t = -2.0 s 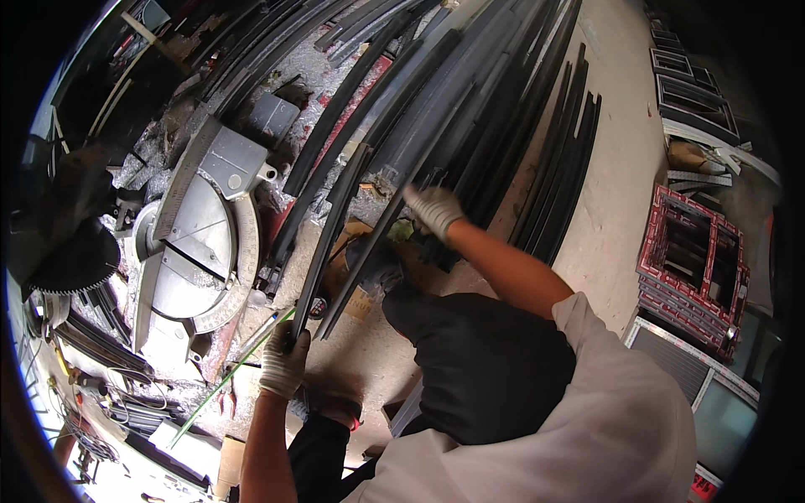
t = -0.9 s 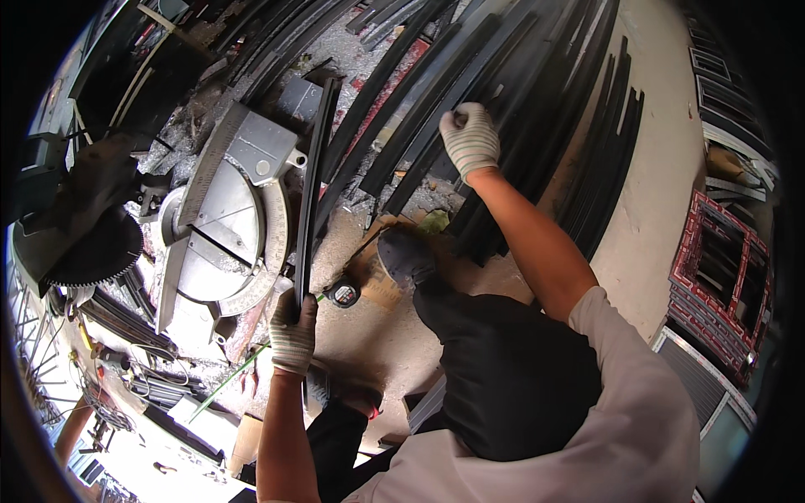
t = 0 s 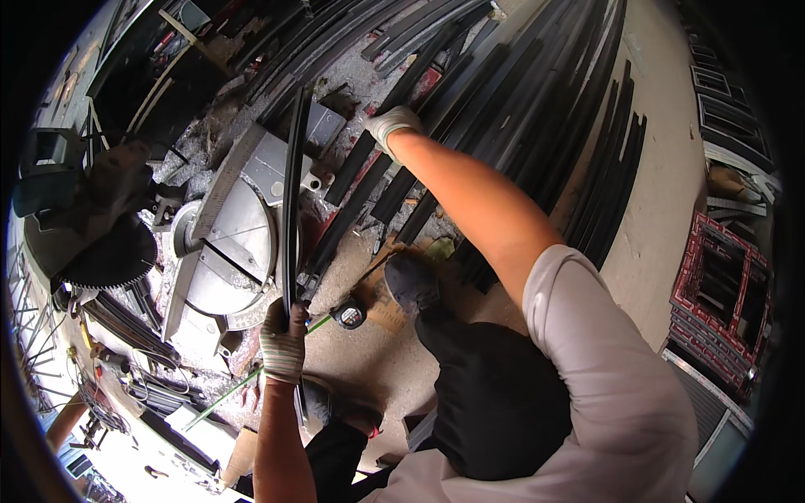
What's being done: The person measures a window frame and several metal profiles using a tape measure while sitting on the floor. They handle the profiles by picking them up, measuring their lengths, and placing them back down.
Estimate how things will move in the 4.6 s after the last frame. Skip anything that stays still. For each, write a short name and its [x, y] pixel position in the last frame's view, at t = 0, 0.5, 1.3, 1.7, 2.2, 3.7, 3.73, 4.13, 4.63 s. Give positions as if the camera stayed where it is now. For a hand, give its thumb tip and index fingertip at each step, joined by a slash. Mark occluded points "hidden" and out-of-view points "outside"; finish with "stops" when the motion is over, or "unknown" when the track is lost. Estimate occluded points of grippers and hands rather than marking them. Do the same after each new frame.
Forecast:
black grooved metal profile: [291, 239] [283, 245] [267, 236] [282, 283] [310, 271] [216, 272] [201, 281] [178, 413] [198, 468]
black flat metal profile: [382, 161] [366, 184] [363, 199] [291, 282] [273, 335] [268, 84] [247, 106] [244, 331] [267, 391]
left hand: [300, 305]/[300, 304] [295, 304]/[295, 302] [282, 288]/[289, 284] [276, 260]/[306, 272] [295, 227]/[319, 241] [231, 348]/[235, 332] [222, 358]/[226, 340] [211, 464]/[211, 430] [208, 489]/[218, 452]
right hand: [364, 122]/[383, 127] [363, 165]/[383, 181] [369, 181]/[380, 192] [355, 210]/[349, 226] [339, 230]/[327, 241] [331, 265]/[330, 253] [328, 265]/[326, 251] [338, 264]/[330, 231] [364, 147]/[299, 111]

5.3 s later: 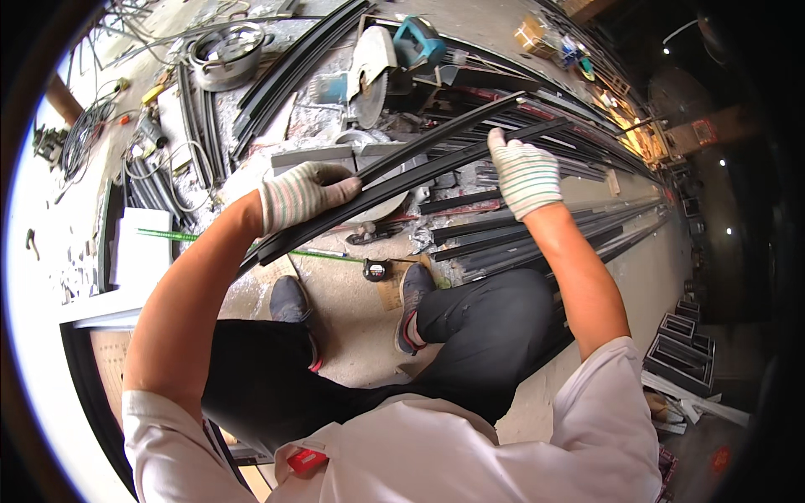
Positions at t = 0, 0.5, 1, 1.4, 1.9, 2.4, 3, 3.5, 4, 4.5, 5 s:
black grooved metal profile: [374, 172] [383, 177] [375, 181] [380, 173] [361, 154] [380, 157] [377, 162] [384, 164] [389, 168] [399, 167] [410, 136]
black flat metal profile: [425, 172] [409, 174] [404, 170] [410, 165] [407, 169] [412, 167] [412, 165] [413, 163] [402, 162] [411, 160] [420, 130]
left hand: [362, 185]/[353, 186] [379, 195]/[353, 199] [367, 215]/[352, 198] [371, 210]/[358, 187] [373, 171]/[350, 164] [382, 176]/[366, 178] [387, 202]/[360, 168] [389, 193]/[362, 172] [372, 206]/[366, 191] [377, 213]/[370, 208] [381, 188]/[368, 174]
right hand: [509, 156]/[498, 131] [479, 159]/[474, 138] [470, 162]/[479, 133] [468, 124]/[465, 142] [473, 119]/[475, 131] [471, 118]/[475, 131] [470, 119]/[472, 130] [471, 119]/[471, 127] [468, 114]/[463, 121] [477, 105]/[461, 110] [471, 78]/[457, 85]

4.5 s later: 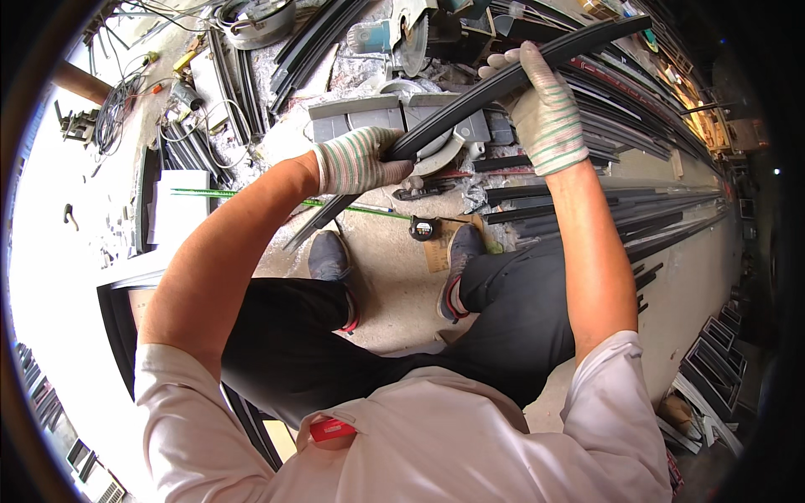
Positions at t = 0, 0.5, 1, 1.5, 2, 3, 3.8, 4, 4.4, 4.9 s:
black grooved metal profile: [440, 118] [452, 82] [424, 45] [402, 53] [397, 55] [467, 42] [487, 47] [474, 41] [496, 31] [422, 39]
black flat metal profile: [455, 111] [464, 75] [426, 42] [403, 51] [398, 52] [467, 42] [487, 47] [474, 41] [496, 31] [423, 40]
left hand: [416, 170]/[409, 164] [421, 142]/[408, 126] [403, 119]/[388, 98] [375, 121]/[360, 112] [365, 129]/[353, 125] [392, 55]/[395, 74] [406, 43]/[416, 57] [380, 33]/[392, 53] [329, 120]/[319, 144] [323, 166]/[319, 177]
right hand: [531, 50]/[513, 56] [517, 11]/[501, 21] outside [381, 24]/[389, 26] [386, 40]/[401, 36] [578, 32]/[563, 36] [554, 42]/[544, 47] [562, 38]/[549, 42] outside [391, 32]/[421, 42]

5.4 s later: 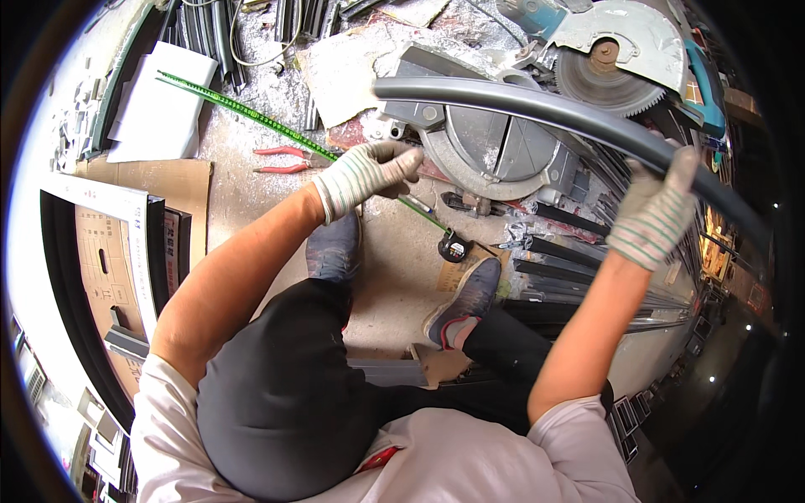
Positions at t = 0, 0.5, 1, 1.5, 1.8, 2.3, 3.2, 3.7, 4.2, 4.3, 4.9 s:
black grooved metal profile: [572, 116] [421, 120] [410, 109] [406, 104] [400, 94] stops
black flat metal profile: [572, 116] [421, 120] [410, 109] [406, 104] [400, 94] stops
tape measure with green blade: [454, 248] [454, 248] [452, 243] [452, 246] [458, 243] [484, 228] [358, 272] [311, 246] [283, 281] [278, 290] [284, 298]
left hand: [416, 151]/[417, 157] [324, 74]/[328, 88] [294, 60]/[297, 70] [303, 61]/[309, 83] [344, 101]/[340, 108] [297, 118]/[294, 95] [99, 208]/[118, 199] [98, 208]/[112, 198] [94, 209]/[112, 195] [97, 207]/[113, 195] [104, 204]/[122, 190]
right hand: [686, 145]/[664, 141] [488, 133]/[469, 137] [441, 245]/[457, 225] [441, 251]/[457, 223] [452, 247]/[460, 220] [474, 234]/[469, 200] [346, 277]/[337, 228] [302, 246]/[288, 195] [276, 280]/[261, 231] [273, 291]/[255, 241] [274, 300]/[261, 250]

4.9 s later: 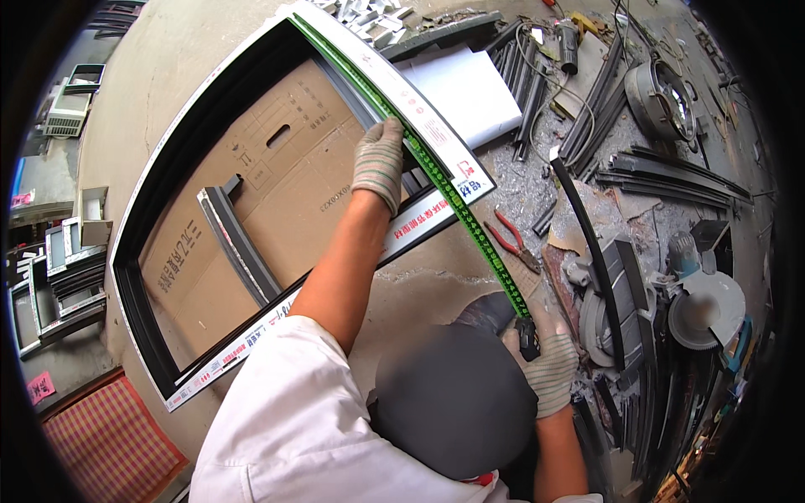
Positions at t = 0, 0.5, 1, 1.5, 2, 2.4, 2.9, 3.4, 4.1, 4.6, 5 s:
tape measure with green blade: [528, 338] [527, 334] [528, 332] [529, 330] [530, 328] [532, 324] [514, 282] [478, 216] [478, 222] [467, 233] [466, 235]
right hand: [513, 333]/[535, 301] [514, 329]/[535, 296] [514, 329]/[534, 295] [519, 326]/[535, 293] [521, 321]/[534, 291] [525, 317]/[532, 288] [503, 275]/[511, 253] [464, 212]/[477, 212] [454, 218]/[478, 211] [444, 235]/[484, 206] [445, 239]/[481, 207]

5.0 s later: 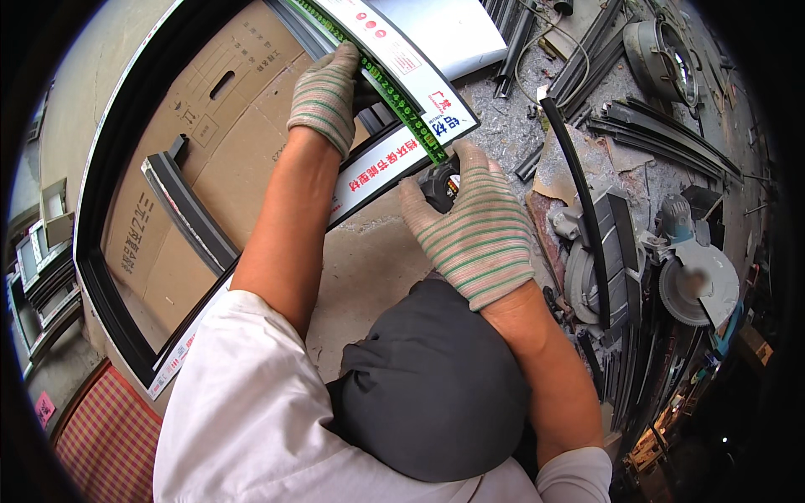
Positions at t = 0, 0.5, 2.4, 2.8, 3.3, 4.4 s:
black grooved metal profile: [589, 209] [589, 209] [589, 209] [589, 209] [596, 227] [577, 219]
black flat metal profile: [589, 209] [589, 209] [589, 209] [589, 209] [596, 227] [577, 219]
tape measure with green blade: [443, 184] [447, 183] [507, 214] [614, 321] [607, 335] [606, 336]
left hand: [351, 44]/[367, 53] [353, 44]/[370, 53] [373, 31]/[379, 37] [610, 222]/[617, 217] [594, 257]/[619, 245] [578, 222]/[587, 214]
right hand: [415, 190]/[461, 150] [416, 186]/[465, 151] [501, 215]/[515, 187] [610, 320]/[613, 301] [605, 335]/[606, 323] [606, 335]/[607, 327]

